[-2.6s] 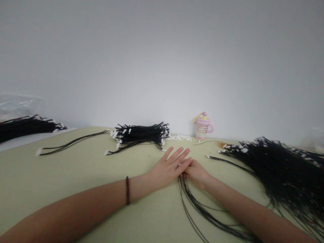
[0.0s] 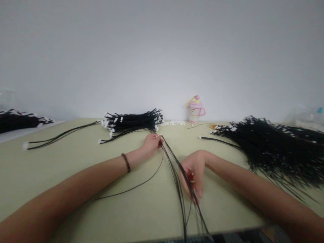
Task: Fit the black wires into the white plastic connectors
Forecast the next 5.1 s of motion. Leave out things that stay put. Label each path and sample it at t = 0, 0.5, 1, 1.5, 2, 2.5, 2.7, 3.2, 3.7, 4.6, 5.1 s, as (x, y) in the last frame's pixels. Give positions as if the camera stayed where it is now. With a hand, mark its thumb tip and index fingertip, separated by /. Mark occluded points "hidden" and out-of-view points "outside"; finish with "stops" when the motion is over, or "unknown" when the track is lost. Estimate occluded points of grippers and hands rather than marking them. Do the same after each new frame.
black wire harness with white plug: (176, 175) (165, 175) (170, 170) (171, 181) (172, 185) stops
left hand: (162, 135)/(162, 139) (164, 139)/(164, 141) (165, 140)/(164, 142) (169, 145)/(169, 147) (174, 147)/(174, 150) (172, 147)/(173, 149) (172, 147)/(173, 149) (171, 146)/(173, 149) (173, 147)/(172, 151) (172, 146)/(171, 149) (171, 146)/(170, 149)
right hand: (206, 199)/(196, 203) (179, 140)/(177, 140) (167, 127)/(169, 124) (174, 146)/(174, 144) (177, 144)/(177, 145) (177, 143)/(178, 145) (177, 143)/(178, 145) (176, 144)/(177, 145) (178, 141)/(180, 146) (172, 148)/(175, 154) (189, 135)/(188, 134)

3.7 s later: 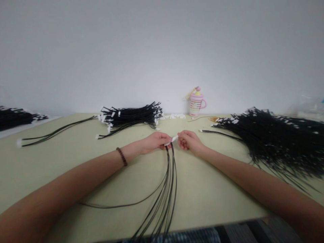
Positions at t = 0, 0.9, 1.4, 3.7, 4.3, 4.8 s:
small white plastic connector: (175, 138) (173, 136) (172, 135) (165, 139) stops
left hand: (172, 141)/(172, 145) (172, 140)/(171, 143) (170, 139)/(170, 143) (164, 142)/(162, 144) (164, 143)/(164, 144) (165, 143)/(165, 145)
right hand: (178, 134)/(180, 140) (172, 142)/(174, 148) (189, 129)/(188, 127) (179, 139)/(175, 149) (172, 143)/(171, 145) (173, 142)/(172, 146)

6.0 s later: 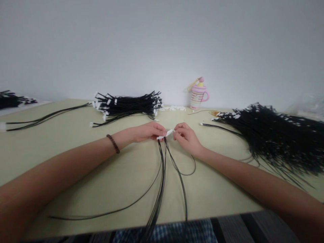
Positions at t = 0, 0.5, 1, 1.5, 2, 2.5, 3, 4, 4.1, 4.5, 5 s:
black wire harness with white plug: (165, 173) (164, 174) (164, 174) (161, 164) (163, 177) (165, 173) stops
small white plastic connector: (170, 132) (170, 134) (169, 134) (166, 115) (177, 145) (170, 133) stops
left hand: (167, 136)/(165, 139) (167, 138)/(165, 140) (167, 138)/(166, 140) (164, 121)/(164, 123) (173, 148)/(174, 151) (167, 136)/(167, 139) stops
right hand: (175, 134)/(175, 140) (175, 136)/(173, 142) (173, 135)/(171, 141) (178, 141)/(175, 144) (182, 132)/(179, 125) (167, 143)/(172, 151) (168, 142)/(170, 148) (190, 119)/(186, 120) (199, 113)/(194, 111) (217, 104)/(216, 106) (178, 127)/(178, 129)

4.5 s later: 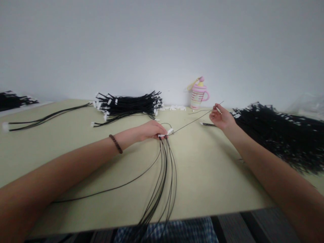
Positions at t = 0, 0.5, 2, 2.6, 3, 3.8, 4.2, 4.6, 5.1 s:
black wire harness with white plug: (166, 171) (165, 171) (165, 171) (165, 171) (164, 171) (162, 156) (166, 171) stops
small white plastic connector: (170, 132) (170, 131) (170, 131) (171, 131) (171, 132) (168, 108) (183, 139) (175, 135) (171, 130)
left hand: (169, 134)/(168, 136) (169, 134)/(168, 136) (168, 134)/(168, 137) (168, 134)/(168, 138) (168, 134)/(168, 138) (165, 112)/(165, 115) (180, 142)/(180, 145) (174, 139)/(172, 142) (168, 134)/(168, 136)
right hand: (217, 104)/(216, 105) (178, 127)/(178, 128) (176, 133)/(178, 138) (176, 132)/(177, 137) (176, 132)/(177, 136) (177, 136)/(175, 136) (190, 122)/(185, 119) (184, 126)/(182, 126) (167, 139)/(170, 146)

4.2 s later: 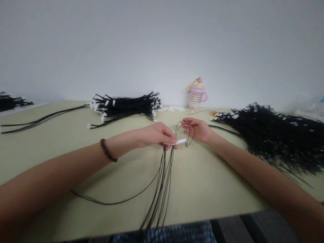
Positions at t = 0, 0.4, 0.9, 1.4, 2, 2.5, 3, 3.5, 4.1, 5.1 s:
small white plastic connector: (181, 141) (173, 137) (170, 131) (170, 131) (170, 131) (169, 131) (169, 131) stops
left hand: (178, 144)/(178, 148) (172, 141)/(171, 144) (167, 135)/(167, 138) (168, 135)/(167, 137) (168, 136)/(168, 137) (168, 134)/(167, 136) stops
right hand: (188, 123)/(183, 120) (183, 128)/(181, 128) (165, 141)/(168, 147) (167, 138)/(170, 146) (182, 130)/(180, 127) (214, 106)/(213, 105) (181, 129)/(182, 133) (179, 140)/(182, 143) (178, 138)/(182, 143) (177, 136)/(179, 142)

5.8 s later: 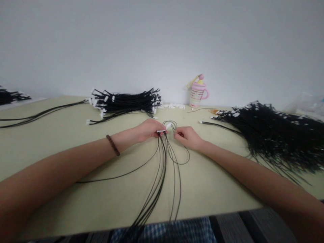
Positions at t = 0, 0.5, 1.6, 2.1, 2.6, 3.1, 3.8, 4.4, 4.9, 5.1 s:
left hand: (168, 129)/(169, 132) (169, 132)/(169, 135) (169, 133)/(168, 136) stops

